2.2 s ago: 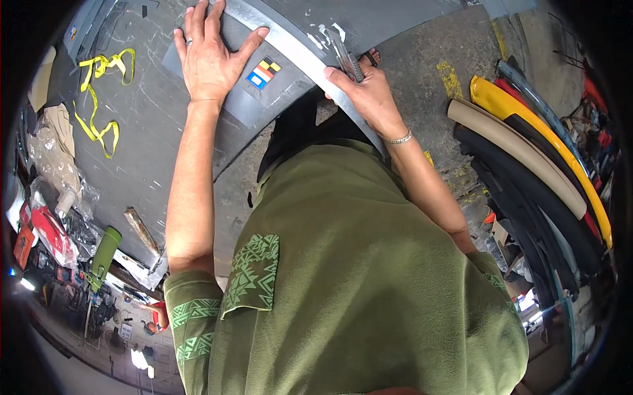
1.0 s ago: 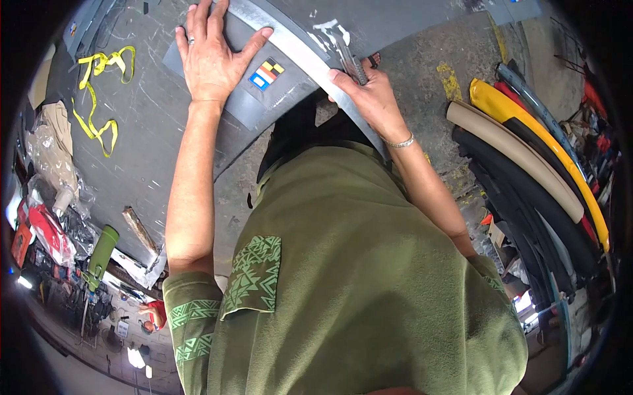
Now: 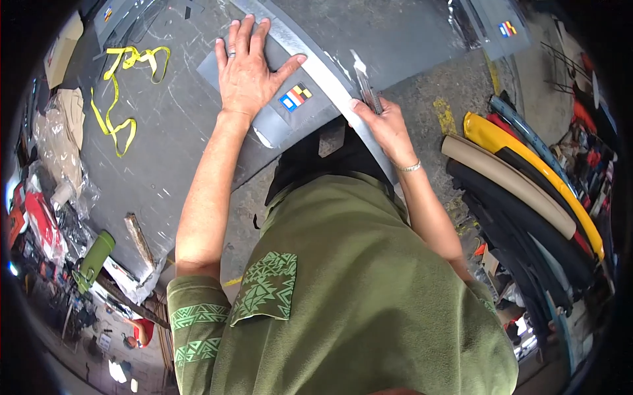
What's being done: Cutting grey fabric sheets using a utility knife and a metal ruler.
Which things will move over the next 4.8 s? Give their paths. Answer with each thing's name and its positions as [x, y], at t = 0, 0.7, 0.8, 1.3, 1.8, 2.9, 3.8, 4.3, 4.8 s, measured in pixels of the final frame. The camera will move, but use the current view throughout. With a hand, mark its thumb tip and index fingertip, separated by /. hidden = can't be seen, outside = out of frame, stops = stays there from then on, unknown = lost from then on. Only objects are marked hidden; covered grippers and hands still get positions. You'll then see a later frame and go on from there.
long metal ruler: [318, 71] [327, 84] stops
utility knife: [369, 94] [395, 84] [415, 96] [425, 173] [429, 158] [428, 128] [303, 34] stops
left hand: [307, 61]/[270, 21] [304, 54]/[267, 16] [302, 62]/[260, 17] [301, 60]/[260, 16] [295, 58]/[257, 15] [307, 67]/[265, 23] [319, 79]/[283, 28] stops
right hand: [355, 103]/[359, 108] [385, 89]/[380, 95] [409, 100]/[406, 108] [428, 182]/[427, 189] [426, 161]/[425, 170] [428, 142]/[437, 114] [323, 49]/[308, 21] [322, 49]/[308, 21] [319, 49]/[303, 18]

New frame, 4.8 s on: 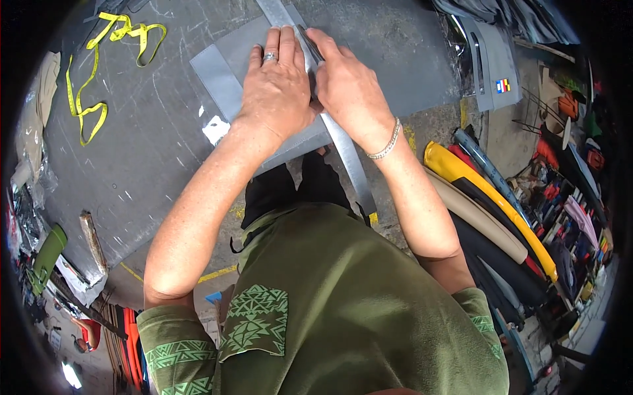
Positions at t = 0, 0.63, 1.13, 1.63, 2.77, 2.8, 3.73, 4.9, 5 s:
utility knife: [312, 47] [325, 69] [342, 107] [363, 117] [337, 82] [337, 82] [334, 85] [348, 74] [367, 82]
left hand: [313, 95]/[296, 37] [321, 95]/[296, 37] [331, 94]/[302, 29] [327, 95]/[303, 34] [315, 97]/[286, 31] [316, 98]/[288, 33] unknown
right hand: [326, 69]/[319, 32] [338, 94]/[333, 56] [356, 130]/[350, 92] [365, 137]/[371, 98] [339, 3]/[316, 27] [335, 3]/[309, 25] [341, 7]/outside [310, 5]/outside [335, 1]/outside

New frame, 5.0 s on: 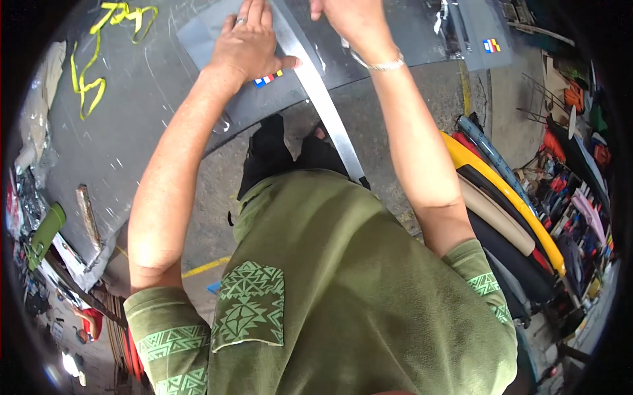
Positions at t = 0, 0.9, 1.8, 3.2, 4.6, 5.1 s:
long metal ruler: [307, 71] [307, 71] [381, 61] [383, 40] [288, 43] [287, 49]
utility knife: [343, 38] [357, 109] [418, 125] [418, 150] [336, 118] [334, 110]
grey fabric sheet with flag patch: [254, 54] [254, 54] [247, 45] [322, 30] stops
left hand: [292, 66]/[264, 7] [285, 54]/[237, 4] [284, 78]/[273, 63] [259, 71]/[236, 30] [275, 35]/[252, 1] [274, 30]/[255, 2]
right hand: outside [349, 133]/[351, 124] [407, 129]/[405, 120] [410, 142]/[413, 152] [327, 122]/[340, 130] [320, 111]/[321, 112]

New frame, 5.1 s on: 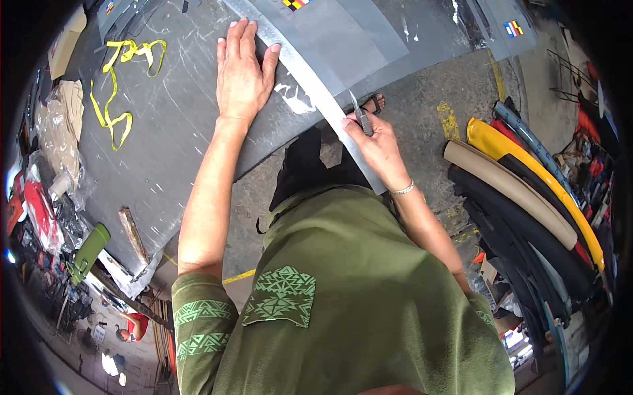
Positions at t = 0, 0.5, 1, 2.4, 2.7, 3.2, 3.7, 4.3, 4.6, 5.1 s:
right hand: [347, 121]/[350, 120] [347, 111]/[349, 113] [343, 107]/[348, 110] [342, 107]/[345, 108] [343, 106]/[348, 112] [343, 106]/[352, 114] [344, 109]/[352, 115] [345, 110]/[354, 119] stops

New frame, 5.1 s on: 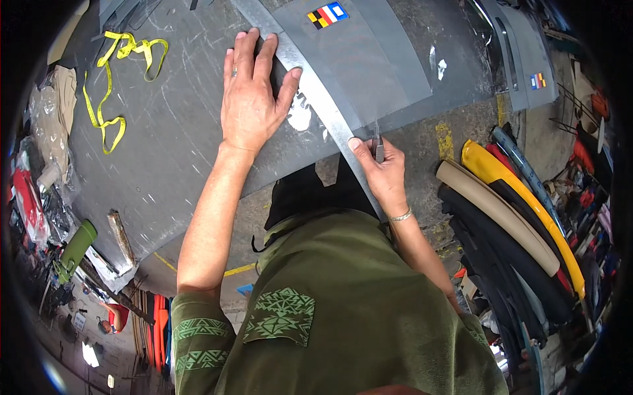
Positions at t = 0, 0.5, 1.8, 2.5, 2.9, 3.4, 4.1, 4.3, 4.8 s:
long metal ruler: [312, 87] [311, 87] [312, 88] [312, 89] [325, 102] [322, 107] [322, 107] [322, 107] [329, 115]
utility knife: [379, 147] [379, 147] [379, 148] [377, 144] [374, 134] [421, 141] [423, 196] [428, 184] [366, 128]
right hand: [355, 141]/[363, 155] [354, 143]/[364, 154] [354, 143]/[364, 155] [354, 140]/[362, 151] [353, 133]/[358, 134] [412, 145]/[413, 154] [419, 199]/[420, 203] [423, 183]/[422, 186] [353, 133]/[353, 132]

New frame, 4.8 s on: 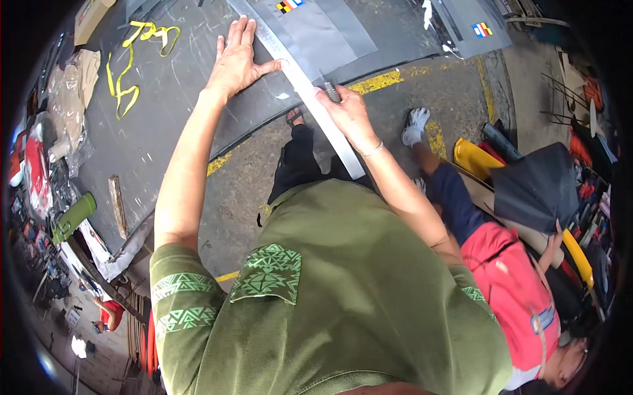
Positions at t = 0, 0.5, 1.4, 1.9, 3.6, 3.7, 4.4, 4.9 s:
utility knife: [331, 91] [342, 97] [345, 96] [280, 32] [302, 59] [303, 67] [354, 75] [437, 47]
right hand: [319, 92]/[323, 97] [324, 96]/[328, 103] [336, 102]/[353, 85] [295, 48]/[288, 20] [318, 78]/[305, 47] [320, 87]/[308, 55] [356, 91]/[367, 58] [430, 47]/[441, 32]

